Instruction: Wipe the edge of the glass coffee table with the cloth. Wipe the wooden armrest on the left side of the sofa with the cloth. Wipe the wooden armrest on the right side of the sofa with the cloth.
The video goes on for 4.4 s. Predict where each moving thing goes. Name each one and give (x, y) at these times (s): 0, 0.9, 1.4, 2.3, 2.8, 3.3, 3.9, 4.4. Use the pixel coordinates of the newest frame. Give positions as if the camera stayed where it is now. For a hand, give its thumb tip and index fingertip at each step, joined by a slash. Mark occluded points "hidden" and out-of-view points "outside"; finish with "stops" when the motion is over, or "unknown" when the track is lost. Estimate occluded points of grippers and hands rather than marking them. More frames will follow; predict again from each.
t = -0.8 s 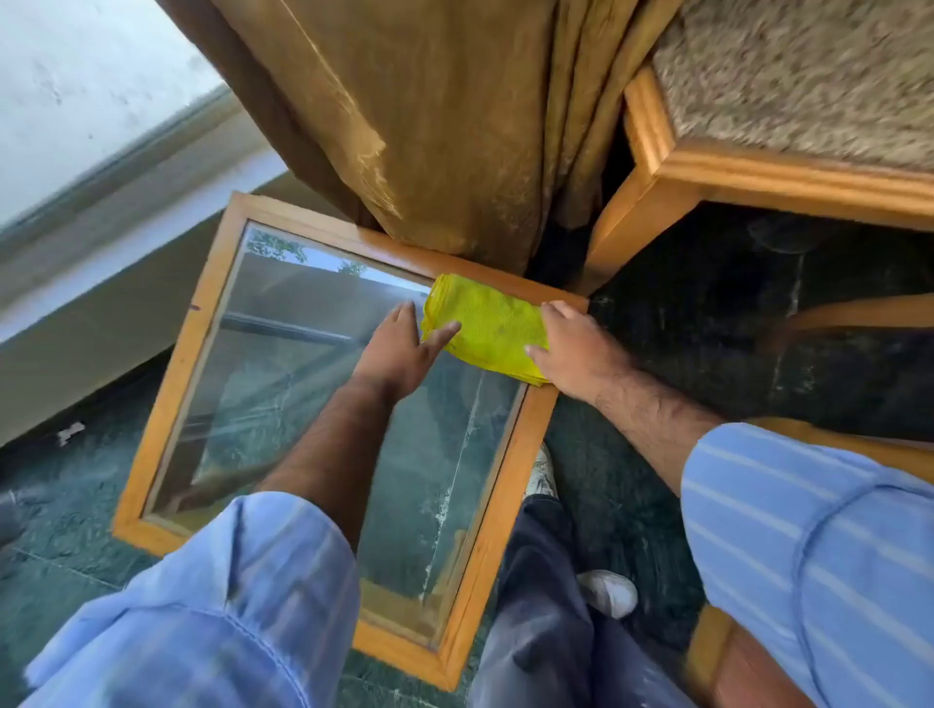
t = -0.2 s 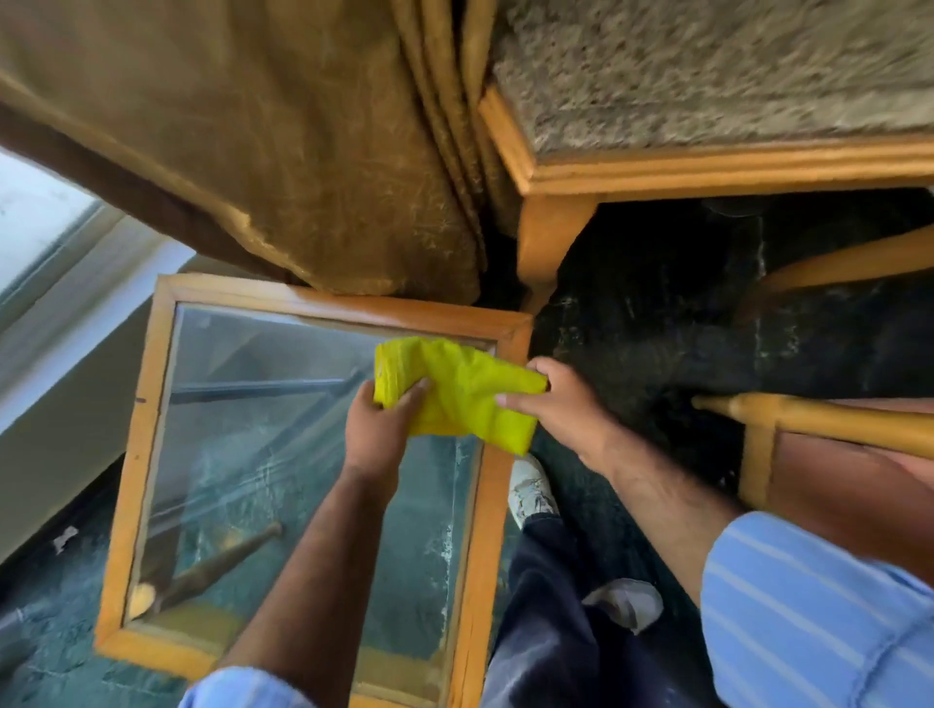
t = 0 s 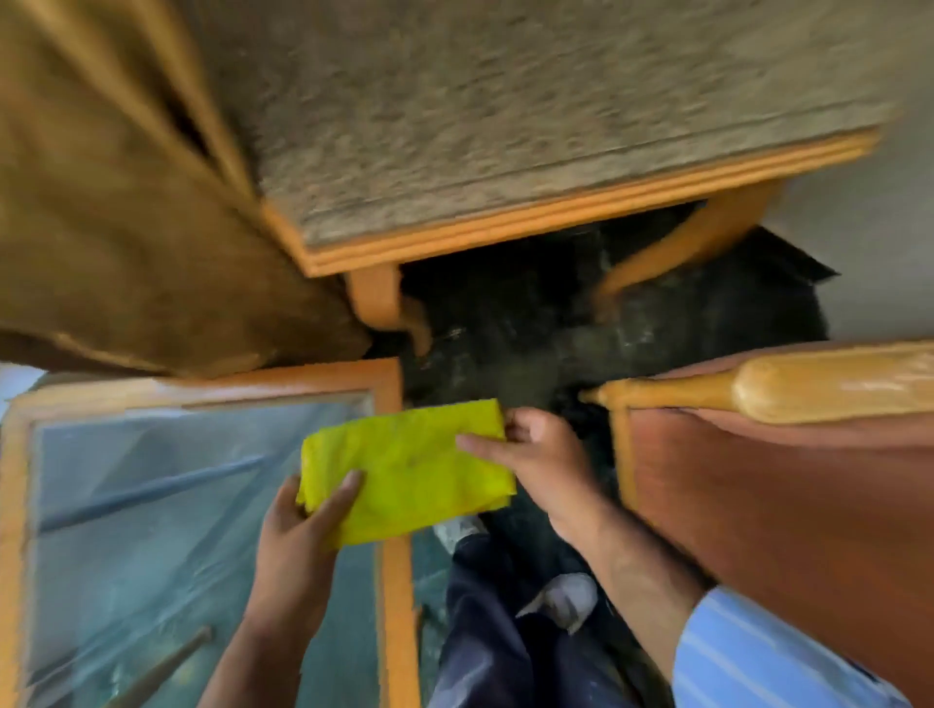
folded yellow cloth: (407, 470) outside outside outside (889, 376) (904, 391) outside outside
left hand: (356, 478)/(353, 462) outside outside outside (878, 444)/(924, 380) outside outside outside
right hand: (460, 444)/(469, 426) outside outside outside outside (913, 401)/(891, 426) outside outside

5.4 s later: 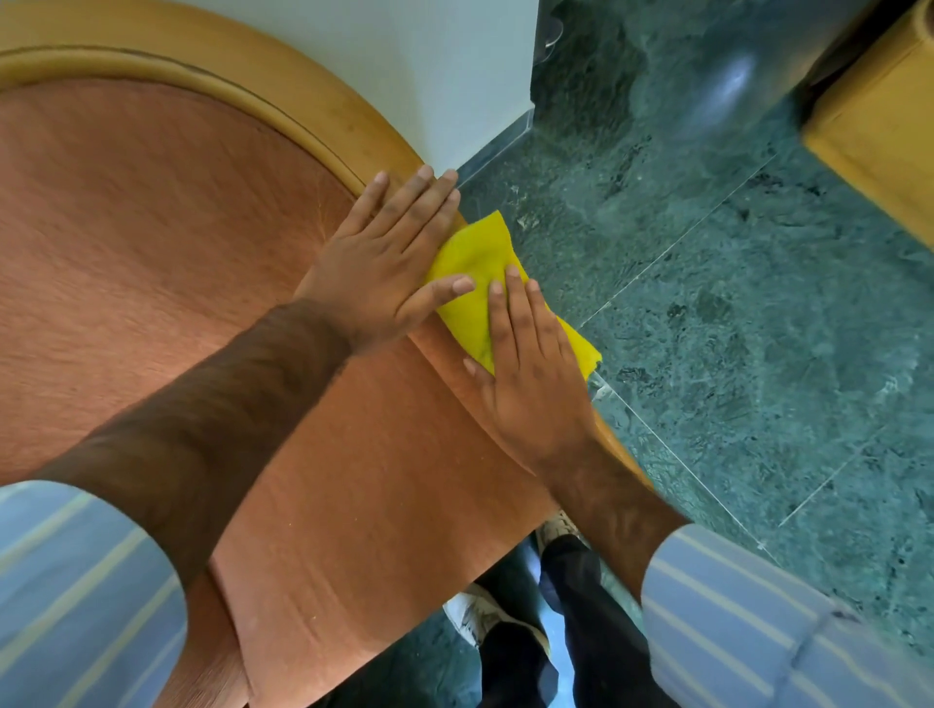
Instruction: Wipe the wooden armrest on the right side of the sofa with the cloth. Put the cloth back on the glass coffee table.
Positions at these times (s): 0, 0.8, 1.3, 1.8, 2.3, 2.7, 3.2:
folded yellow cloth: (508, 307) (516, 316) (523, 338) (224, 458) outside outside outside
left hand: (468, 275)/(452, 189) (472, 281)/(445, 190) (468, 287)/(427, 285) (142, 518)/(121, 495) outside outside outside
right hand: (470, 353)/(507, 289) (457, 350)/(510, 287) (556, 360)/(569, 374) (292, 427)/(304, 377) outside outside outside

